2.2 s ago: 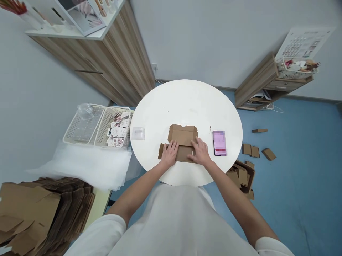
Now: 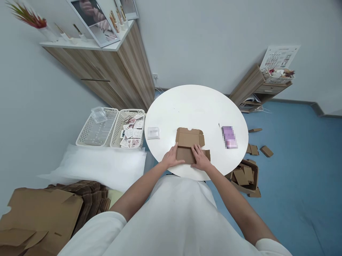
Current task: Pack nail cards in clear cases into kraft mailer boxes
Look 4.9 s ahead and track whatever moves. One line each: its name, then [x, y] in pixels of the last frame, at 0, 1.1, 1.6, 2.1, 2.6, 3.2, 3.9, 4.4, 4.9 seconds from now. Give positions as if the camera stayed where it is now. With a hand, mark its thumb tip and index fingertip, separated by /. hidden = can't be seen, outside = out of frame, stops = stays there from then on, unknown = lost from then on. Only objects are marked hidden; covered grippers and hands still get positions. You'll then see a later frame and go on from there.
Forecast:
kraft mailer box: [190, 146] [190, 147] [193, 145] [199, 141] [200, 138] stops
clear case with nail card inside: [153, 133] [153, 133] [153, 133] [153, 133] [153, 133] [153, 133] [157, 136] [178, 143] [199, 146]
left hand: [183, 161]/[179, 145] [184, 168]/[183, 148] [188, 167]/[185, 146] [194, 156]/[188, 146] [195, 158]/[184, 148] [154, 140]/[148, 137] [155, 142]/[153, 138] [173, 146]/[171, 144] [198, 153]/[198, 149]
right hand: [191, 166]/[192, 147] [201, 158]/[202, 155] [205, 158]/[205, 155] [209, 153]/[209, 148] [212, 154]/[214, 147] [170, 145]/[171, 140] [161, 138]/[162, 135] [183, 146]/[184, 142] [205, 151]/[203, 146]

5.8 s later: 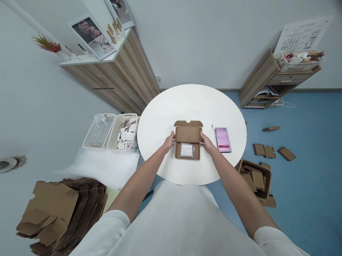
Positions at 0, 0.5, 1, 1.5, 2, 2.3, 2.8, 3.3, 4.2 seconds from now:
kraft mailer box: [188, 141] [188, 149] [188, 152] [188, 152] [188, 150] [187, 150] [187, 152] [188, 157] [261, 181]
left hand: [172, 131]/[179, 136] [166, 140]/[177, 143] [178, 154]/[174, 149] [177, 159]/[177, 152] [177, 151]/[175, 143] [177, 151]/[175, 143] [175, 153]/[172, 147] [175, 158]/[175, 155] [170, 160]/[171, 157]
right hand: [202, 133]/[197, 134] [209, 141]/[199, 141] [200, 155]/[202, 149] [199, 161]/[200, 153] [201, 150]/[199, 144] [201, 147]/[199, 143] [201, 152]/[201, 147] [201, 159]/[201, 155] [202, 165]/[202, 161]

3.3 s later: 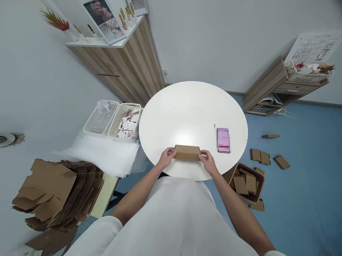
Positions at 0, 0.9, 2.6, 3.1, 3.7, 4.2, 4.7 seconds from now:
kraft mailer box: [188, 152] [253, 184] stops
left hand: [175, 152]/[175, 149] [169, 153]/[170, 150] [286, 212]/[281, 192] [227, 179]/[224, 170] [186, 165]/[185, 161] [191, 159]/[189, 155] [177, 151]/[175, 147]
right hand: [200, 156]/[200, 152] [200, 161]/[201, 158] [270, 220]/[279, 217] [245, 190]/[247, 182] [216, 157]/[220, 149] [215, 148]/[218, 143] [195, 149]/[194, 143]

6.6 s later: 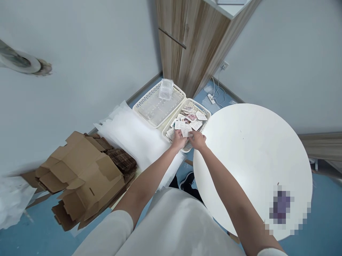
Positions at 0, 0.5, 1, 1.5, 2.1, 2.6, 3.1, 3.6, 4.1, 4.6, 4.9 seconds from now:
white card of pink nails: [186, 132] [192, 139] [227, 181] [246, 201] [250, 211] [237, 203] [211, 186] [201, 166] [201, 162] [203, 156] [204, 153]
left hand: [186, 139]/[182, 130] [189, 145]/[185, 135] [228, 189]/[227, 179] [245, 205]/[244, 202] [250, 225]/[249, 199] [234, 212]/[236, 195] [208, 194]/[209, 181] [196, 174]/[197, 162] [196, 171]/[196, 160] [198, 166]/[199, 155] [199, 162]/[200, 151]
right hand: [190, 138]/[189, 133] [197, 146]/[198, 140] [229, 193]/[230, 183] [258, 220]/[261, 211] [256, 228]/[261, 209] [243, 218]/[248, 202] [217, 197]/[220, 183] [204, 175]/[208, 163] [202, 174]/[208, 165] [203, 167]/[208, 160] [203, 164]/[209, 158]

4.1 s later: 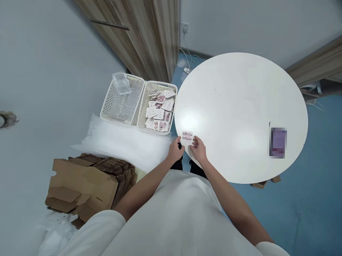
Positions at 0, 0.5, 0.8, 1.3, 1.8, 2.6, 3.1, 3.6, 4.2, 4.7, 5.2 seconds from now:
white card of pink nails: [187, 137] [186, 131] [186, 127] stops
empty clear plastic case: hidden hidden hidden hidden hidden hidden hidden [128, 117] [123, 116] [142, 110] [200, 140]
left hand: [183, 146]/[181, 136] [183, 141]/[182, 131] [183, 138]/[182, 127] [184, 138]/[182, 127] [185, 159]/[182, 150] [139, 146]/[133, 136] [118, 122]/[119, 112] [123, 120]/[124, 112] [117, 119]/[112, 107] [137, 108]/[134, 101] [197, 138]/[191, 127]
right hand: [191, 146]/[194, 136] [188, 140]/[192, 132] [187, 138]/[192, 129] [188, 139]/[192, 129] [199, 161]/[198, 152] [157, 141]/[155, 133] [136, 118]/[130, 111] [133, 118]/[128, 112] [129, 116]/[128, 111] [147, 112]/[152, 104] [209, 146]/[207, 140]

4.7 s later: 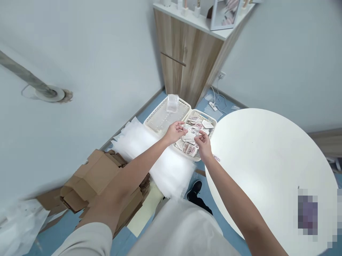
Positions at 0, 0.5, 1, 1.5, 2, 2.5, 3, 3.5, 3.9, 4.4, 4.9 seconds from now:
empty clear plastic case: [190, 134] [241, 184] [283, 226] [290, 230] [289, 229] [293, 235] [300, 239] [302, 240] [301, 242] [303, 240] [293, 229]
left hand: [188, 131]/[185, 124] [240, 181]/[232, 167] [285, 237]/[278, 221] [292, 232]/[281, 220] [285, 226]/[277, 215] [286, 252]/[292, 217] [291, 250]/[295, 221] [290, 253]/[292, 217] [292, 254]/[293, 224] [294, 251]/[289, 219] [282, 240]/[274, 224]
right hand: [195, 138]/[199, 131] [253, 194]/[247, 186] [287, 237]/[282, 227] [287, 242]/[288, 229] [310, 245]/[298, 227] [309, 247]/[297, 228] outside/[313, 234] outside/[314, 239] outside/[310, 239] outside/[310, 235] [318, 235]/[295, 220]

